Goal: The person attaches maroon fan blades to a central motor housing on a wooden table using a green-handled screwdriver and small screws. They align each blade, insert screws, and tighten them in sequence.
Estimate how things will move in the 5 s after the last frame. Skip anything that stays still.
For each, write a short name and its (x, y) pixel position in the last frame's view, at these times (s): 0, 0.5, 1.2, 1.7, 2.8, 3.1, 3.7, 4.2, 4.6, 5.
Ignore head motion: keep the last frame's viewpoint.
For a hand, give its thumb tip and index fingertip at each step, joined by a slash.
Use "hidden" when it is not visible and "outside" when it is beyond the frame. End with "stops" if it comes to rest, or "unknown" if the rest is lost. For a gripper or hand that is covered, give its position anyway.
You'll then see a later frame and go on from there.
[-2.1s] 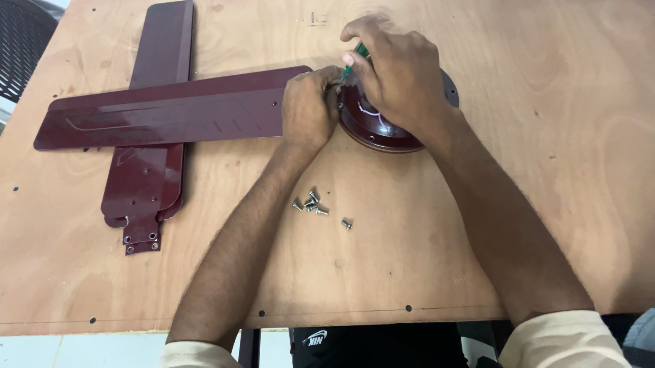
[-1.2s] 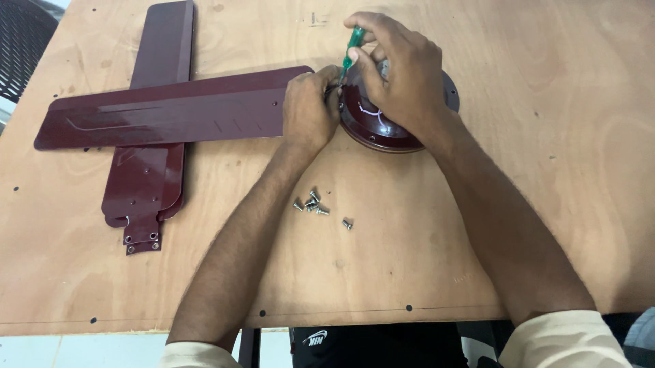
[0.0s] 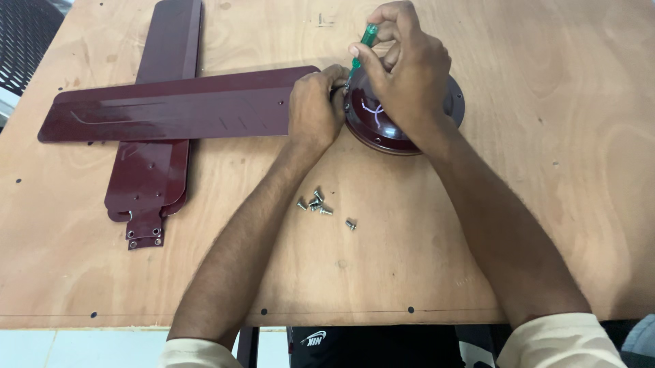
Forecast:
left hand: (337, 91)/(348, 76) (339, 87)/(346, 71) (346, 80)/(347, 75) (342, 81)/(348, 71) (350, 80)/(348, 75) (347, 79)/(349, 71) (346, 75)/(352, 70) (355, 74)/(348, 73) stops
right hand: (351, 47)/(376, 18) (342, 50)/(367, 28) (360, 44)/(368, 24) (349, 48)/(382, 37) (365, 52)/(366, 24) (355, 44)/(377, 29) (373, 44)/(367, 27) (361, 43)/(369, 24) (363, 50)/(370, 28) (353, 45)/(374, 33)

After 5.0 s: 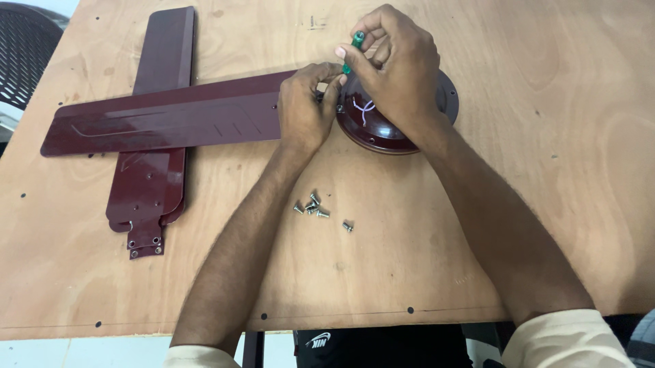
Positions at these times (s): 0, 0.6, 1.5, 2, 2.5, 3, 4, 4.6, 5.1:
left hand: (342, 77)/(339, 67) (338, 79)/(341, 65) (337, 78)/(342, 58) (346, 80)/(343, 67) (335, 77)/(341, 53) (343, 78)/(345, 60) (340, 78)/(343, 55) (343, 81)/(350, 67) (338, 77)/(342, 62)
right hand: (340, 46)/(360, 32) (358, 49)/(353, 5) (355, 53)/(345, 28) (331, 56)/(358, 36) (347, 51)/(349, 33) (337, 48)/(360, 31) (344, 47)/(357, 22) (354, 53)/(348, 29) (355, 49)/(347, 26)

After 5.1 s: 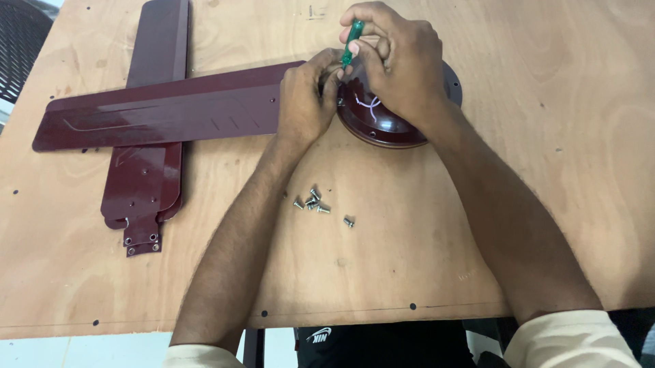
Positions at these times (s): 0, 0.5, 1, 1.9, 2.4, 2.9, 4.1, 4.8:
green-handled screwdriver: (349, 53) (346, 55) (347, 56) (352, 58) (358, 50) (359, 59) (370, 70) (369, 108)
maroon fan blade: (176, 106) (176, 107) (176, 106) (187, 92) (203, 67) (214, 59) (322, 8) (400, 2)
round maroon motor housing: (399, 98) (399, 98) (399, 98) (399, 98) (395, 99) (395, 102) (399, 114) (388, 155)
left hand: (338, 67)/(342, 52) (336, 69)/(343, 50) (334, 70)/(344, 51) (316, 73)/(317, 64) (316, 69)/(304, 73) (337, 100)/(296, 59) (366, 98)/(353, 57) (369, 114)/(371, 82)
right hand: (354, 37)/(346, 13) (341, 39)/(357, 19) (348, 47)/(358, 21) (354, 42)/(368, 32) (370, 27)/(383, 21) (362, 37)/(378, 31) (393, 41)/(400, 32) (388, 72)/(386, 65)

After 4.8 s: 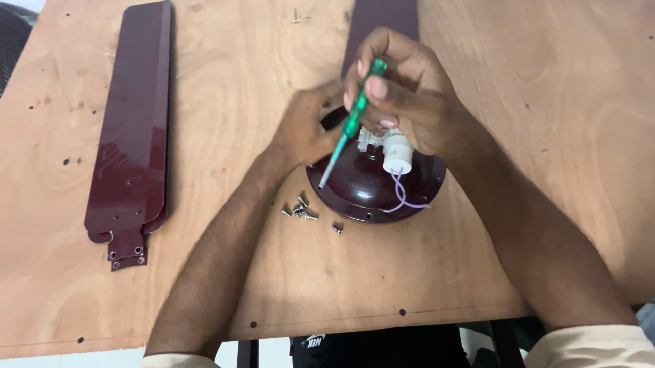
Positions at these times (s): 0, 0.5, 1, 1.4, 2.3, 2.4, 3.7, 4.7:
green-handled screwdriver: (353, 121) (344, 78) (354, 61) (361, 64) (355, 76) (354, 74) (363, 79) (362, 78)
maroon fan blade: (384, 12) (394, 13) (395, 11) (427, 20) (476, 26) (469, 29) (402, 21) (414, 20)
round maroon motor housing: (376, 164) (367, 144) (367, 129) stops
maroon fan blade: (136, 123) (136, 123) (136, 123) (136, 123) (136, 123) (136, 123) (147, 113) (137, 93)
left hand: (358, 121)/(359, 90) (310, 69)/(321, 76) (332, 95)/(327, 81) (294, 72)/(296, 75) (275, 79)/(274, 77) (289, 87)/(298, 81) (183, 119)/(118, 108) (98, 68)/(100, 69)
right hand: (371, 85)/(369, 77) (354, 61)/(369, 52) (374, 39)/(386, 38) (377, 49)/(388, 41) (366, 54)/(376, 51) (367, 52)/(376, 50) (378, 52)/(385, 50) (377, 52)/(384, 51)

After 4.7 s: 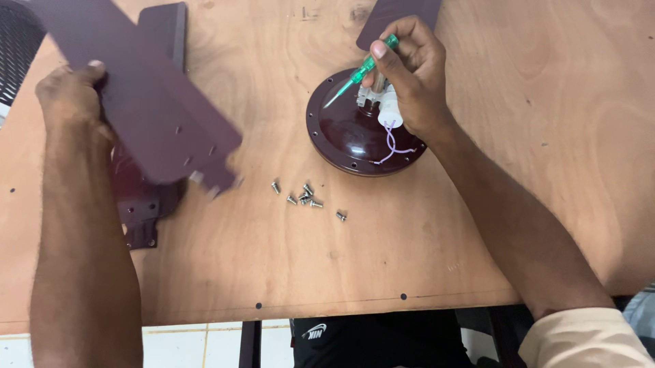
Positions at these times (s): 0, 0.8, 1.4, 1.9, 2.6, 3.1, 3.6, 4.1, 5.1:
maroon fan blade: (138, 87) (157, 127) (163, 131) (162, 130) (163, 141) (166, 142) (164, 142) (164, 142) (158, 142)
left hand: (100, 63)/(102, 63) (165, 170)/(161, 189) (303, 150)/(279, 71) (309, 139)/(288, 92) (310, 142)/(287, 100) (310, 142)/(284, 100) (309, 140)/(292, 109) (311, 139)/(291, 112) (310, 135)/(290, 107)
right hand: (376, 45)/(384, 45) (372, 44)/(380, 43) (367, 48)/(380, 43) (364, 45)/(376, 41) stops

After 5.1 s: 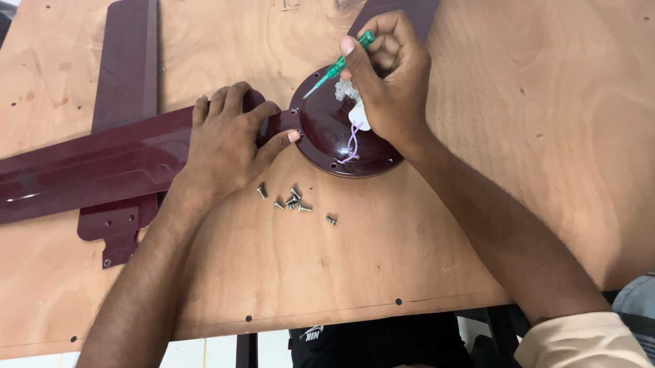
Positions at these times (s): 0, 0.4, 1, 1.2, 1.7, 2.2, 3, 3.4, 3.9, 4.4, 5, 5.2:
left hand: (295, 141)/(275, 110) (295, 141)/(274, 114) (299, 154)/(273, 104) (296, 149)/(280, 103) (289, 143)/(284, 112) (291, 144)/(285, 112) (293, 144)/(287, 114) (292, 144)/(286, 114) (292, 145)/(285, 114) (294, 145)/(286, 113) (297, 140)/(290, 95) (302, 176)/(298, 163)

